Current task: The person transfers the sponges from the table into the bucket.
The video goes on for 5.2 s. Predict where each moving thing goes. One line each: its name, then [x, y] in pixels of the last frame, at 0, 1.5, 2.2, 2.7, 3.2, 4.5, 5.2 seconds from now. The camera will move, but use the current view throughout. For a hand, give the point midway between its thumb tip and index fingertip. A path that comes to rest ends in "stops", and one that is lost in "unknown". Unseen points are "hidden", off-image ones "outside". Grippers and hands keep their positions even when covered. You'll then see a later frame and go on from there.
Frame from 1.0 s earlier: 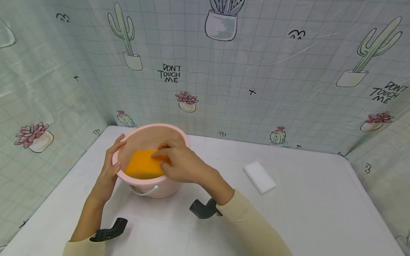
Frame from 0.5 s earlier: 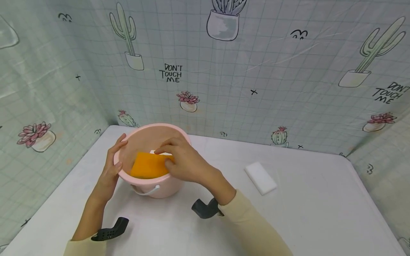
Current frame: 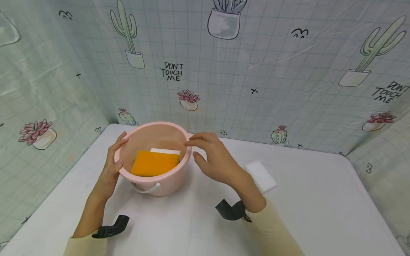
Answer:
white sponge: [261, 176] [261, 176] [261, 176] [261, 176] [261, 176] [257, 167] [247, 163]
right hand: [188, 150] [251, 167] [264, 172] [264, 175] [264, 183] [263, 174] [253, 169]

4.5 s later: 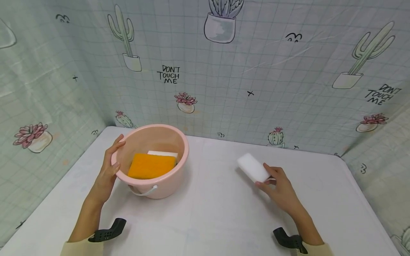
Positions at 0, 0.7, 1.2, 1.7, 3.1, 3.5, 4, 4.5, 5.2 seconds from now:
white sponge: [254, 169] [244, 164] [228, 155] [212, 144] [172, 133] [165, 135] [161, 138] [157, 143] [154, 145]
right hand: [260, 175] [250, 170] [234, 161] [218, 149] [178, 134] [170, 135] [165, 135] [162, 139] [159, 140]

